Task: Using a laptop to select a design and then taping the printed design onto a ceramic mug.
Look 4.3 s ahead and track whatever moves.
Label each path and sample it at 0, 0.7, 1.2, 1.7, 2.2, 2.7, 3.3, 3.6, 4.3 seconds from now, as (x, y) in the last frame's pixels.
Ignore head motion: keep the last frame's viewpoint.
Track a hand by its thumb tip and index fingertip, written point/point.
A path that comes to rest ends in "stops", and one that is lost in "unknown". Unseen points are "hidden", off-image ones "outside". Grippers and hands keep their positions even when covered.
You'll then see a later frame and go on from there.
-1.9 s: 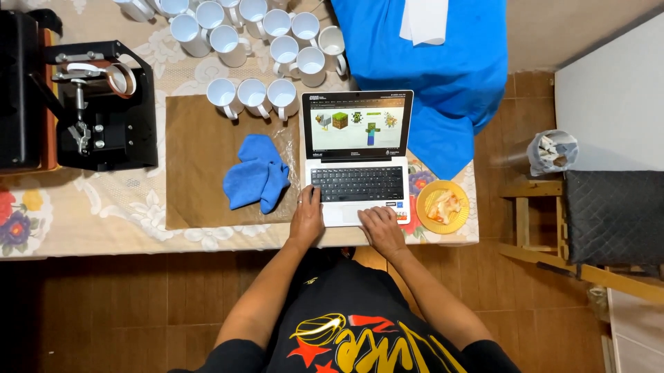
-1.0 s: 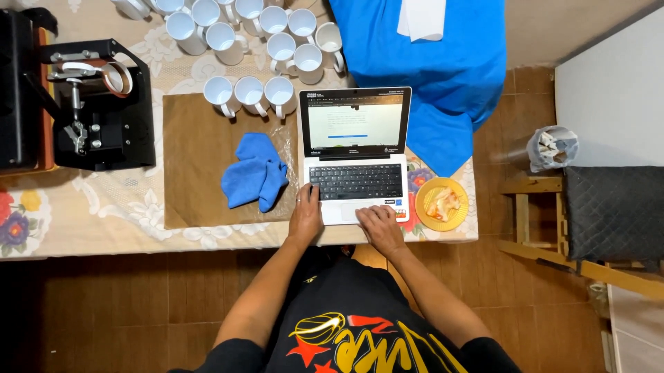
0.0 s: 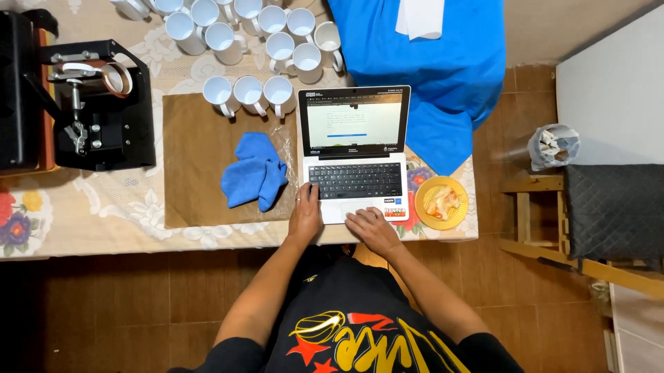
left hand: (319, 203)/(316, 184) (318, 203)/(316, 184) (318, 203)/(316, 184) (318, 203)/(316, 184) (318, 203)/(316, 184) (318, 203)/(316, 184) (315, 204)/(318, 186) (314, 205)/(317, 186) (321, 218)/(318, 195)
right hand: (351, 227)/(344, 219) (354, 223)/(343, 217) (356, 223)/(345, 217) (361, 220)/(356, 209) (360, 221)/(363, 206) (362, 220)/(354, 210) (362, 219)/(354, 207) (359, 219)/(355, 205) (360, 221)/(353, 211)

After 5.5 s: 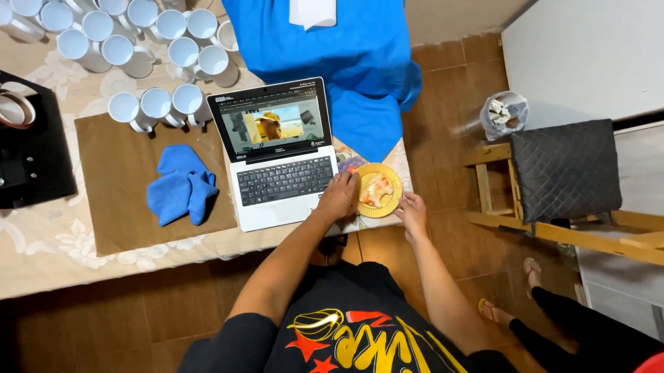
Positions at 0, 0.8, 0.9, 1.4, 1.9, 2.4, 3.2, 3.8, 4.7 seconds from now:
yellow plate: (376, 191) (369, 181) (366, 179) (360, 174) (358, 177) (359, 188) (360, 251) (375, 275) (366, 276)
pizza slice: (377, 190) (369, 181) (367, 179) (361, 174) (361, 177) (356, 182) (362, 294) hidden hidden
left hand: (356, 213)/(356, 175) (350, 208)/(346, 189) (351, 209)/(345, 191) (342, 207)/(337, 185) (341, 189)/(344, 184) (327, 184)/(331, 184) (313, 254)/(314, 236) outside outside
right hand: (401, 198)/(407, 192) (391, 198)/(395, 173) (387, 195)/(391, 169) (386, 190)/(389, 163) (388, 192)/(388, 161) (395, 200)/(392, 163) (417, 263)/(411, 204) (422, 276)/(415, 223) (418, 274)/(408, 218)

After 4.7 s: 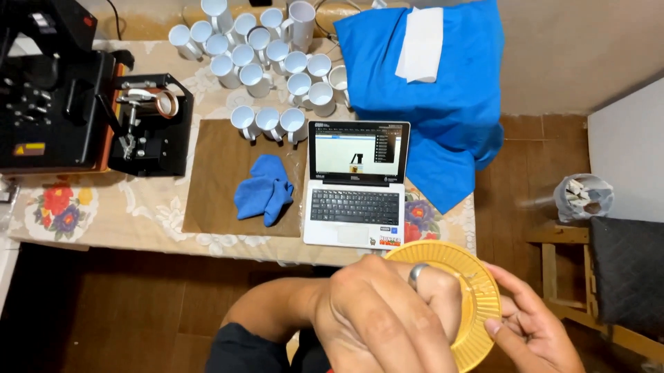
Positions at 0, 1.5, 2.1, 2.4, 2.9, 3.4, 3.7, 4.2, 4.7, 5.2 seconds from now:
yellow plate: (431, 309) (425, 240) (439, 237) stops
left hand: outside (416, 231)/(415, 232) (341, 223)/(329, 214) (345, 221)/(322, 207) (351, 214)/(327, 202) (341, 223)/(326, 208) (334, 232)/(324, 213) (333, 231)/(321, 213) (331, 229)/(317, 212) (330, 228)/(317, 212)
right hand: (485, 322)/(482, 265) (450, 254)/(453, 233) (458, 255)/(480, 250) (449, 267)/(464, 257) (383, 266)/(381, 259) (355, 251)/(347, 235) (350, 248)/(341, 234) (351, 248)/(346, 235) stops

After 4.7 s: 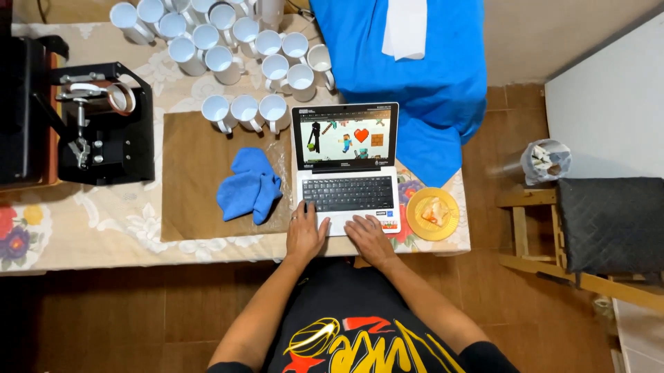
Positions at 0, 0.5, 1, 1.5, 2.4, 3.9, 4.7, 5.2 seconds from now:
left hand: (329, 219)/(312, 203) (328, 218)/(312, 203) (326, 220)/(311, 204) (329, 221)/(319, 225) (311, 230)/(310, 209) (311, 231)/(310, 211) (310, 233)/(311, 215) (314, 231)/(310, 216)

